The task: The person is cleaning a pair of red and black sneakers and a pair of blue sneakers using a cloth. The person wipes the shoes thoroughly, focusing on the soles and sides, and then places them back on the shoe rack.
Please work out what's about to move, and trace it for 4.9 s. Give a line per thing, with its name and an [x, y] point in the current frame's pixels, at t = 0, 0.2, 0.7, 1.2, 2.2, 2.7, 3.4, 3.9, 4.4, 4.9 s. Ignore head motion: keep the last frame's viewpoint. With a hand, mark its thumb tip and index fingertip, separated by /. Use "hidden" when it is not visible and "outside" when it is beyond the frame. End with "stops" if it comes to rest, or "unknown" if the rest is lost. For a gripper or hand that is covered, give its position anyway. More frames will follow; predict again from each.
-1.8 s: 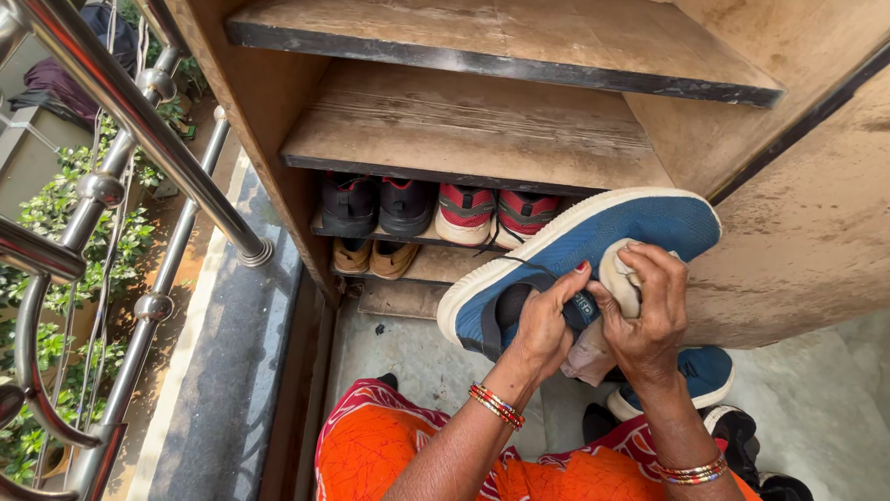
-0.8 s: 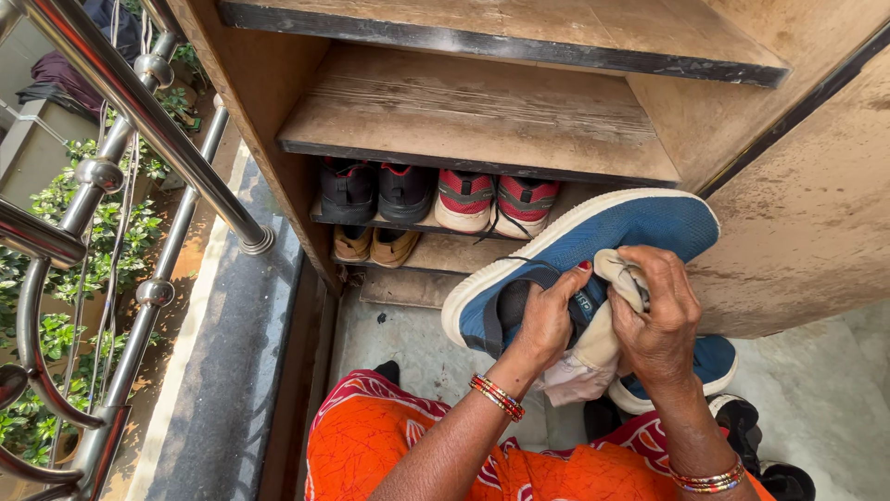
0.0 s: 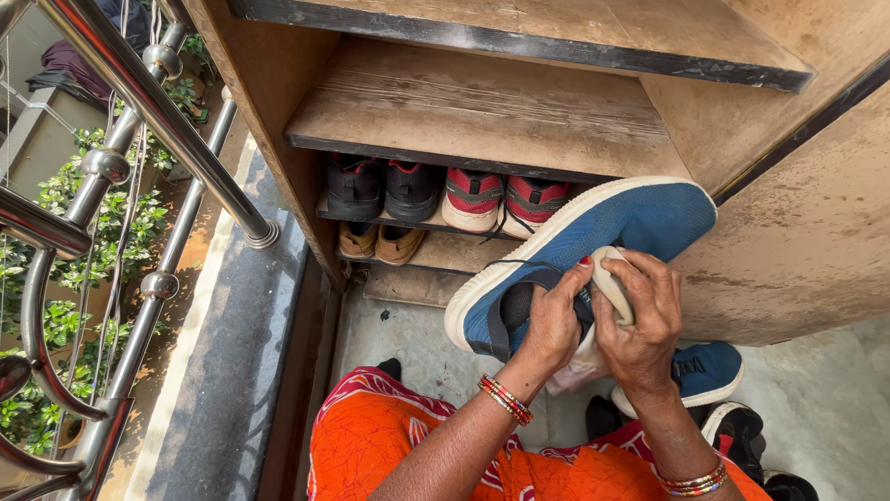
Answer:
beige cleaning cloth: [595, 320] [593, 314] [610, 326] [610, 329] [603, 322] [596, 326] [594, 369] [586, 374] [582, 373] [639, 361]
left hand: [584, 268]/[600, 263] [573, 258]/[590, 251] [575, 256]/[591, 248] [571, 254]/[590, 249] [563, 251]/[582, 250] [548, 235]/[580, 231] [544, 233]/[599, 236] [536, 233]/[595, 238] [545, 236]/[600, 240] [607, 285]/[611, 264]
right hand: [597, 286]/[607, 260] [598, 292]/[595, 252] [631, 288]/[631, 241] [624, 290]/[624, 245] [612, 297]/[604, 258] [603, 316]/[582, 275] [580, 322]/[568, 281] [570, 323]/[561, 287] [576, 320]/[571, 282] [661, 298]/[661, 261]

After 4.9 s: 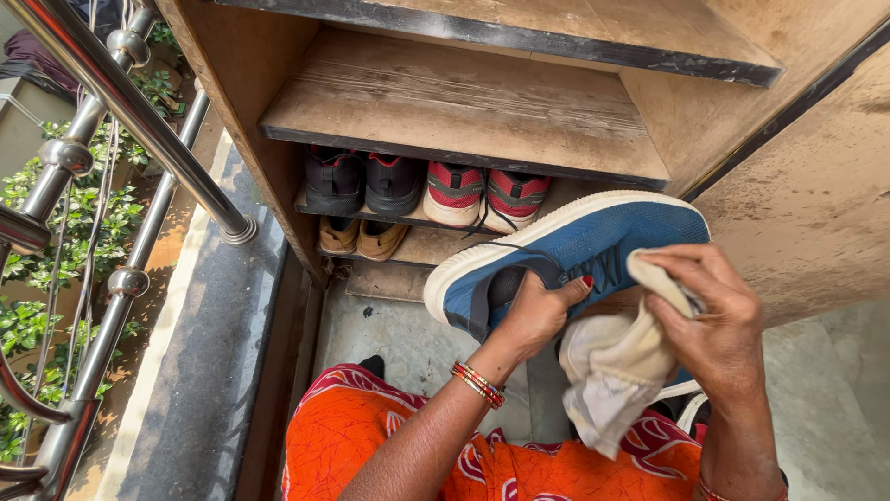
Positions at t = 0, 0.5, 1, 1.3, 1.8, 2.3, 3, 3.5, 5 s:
blue sneaker with white sole: [567, 259] [578, 267] [574, 266] [571, 265] [576, 263] [574, 267] [573, 266] [563, 271] [554, 285]
beige cleaning cloth: [623, 355] [596, 357] [596, 353] [638, 323] [610, 340] [591, 352] [613, 345] [596, 368] [620, 388]
left hand: [592, 280]/[596, 259] [601, 302]/[603, 281] [600, 297]/[596, 276] [604, 300]/[602, 277] [602, 297]/[599, 272] [601, 301]/[601, 275] [604, 300]/[602, 278] [600, 313]/[601, 305] [601, 324]/[607, 303]
right hand: [644, 293]/[644, 256] [602, 306]/[593, 271] [597, 309]/[593, 274] [650, 279]/[646, 242] [630, 291]/[623, 252] [606, 307]/[596, 268] [634, 288]/[626, 245] [622, 305]/[609, 264] [596, 314]/[615, 271]

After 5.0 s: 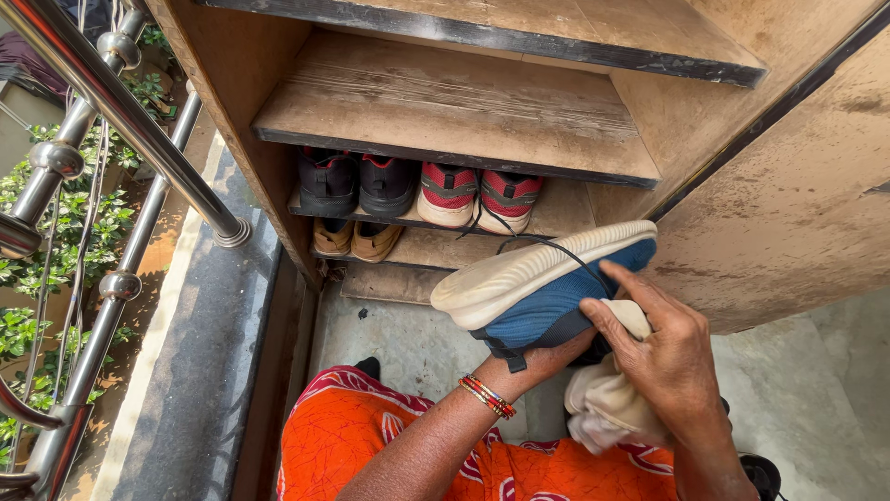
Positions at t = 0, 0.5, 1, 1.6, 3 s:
blue sneaker with white sole: [547, 284] [579, 261] [570, 264] [567, 261] [553, 279]
beige cleaning cloth: [612, 384] [660, 381] [638, 385] [629, 376] [590, 349]
left hand: [593, 323]/[599, 301] [591, 283]/[586, 271] [546, 235]/[581, 231] [592, 295]/[589, 286] [576, 319]/[584, 303]
right hand: [588, 312]/[606, 269] [721, 290]/[719, 286] [612, 325]/[613, 306] [628, 312]/[630, 283] [593, 306]/[581, 283]

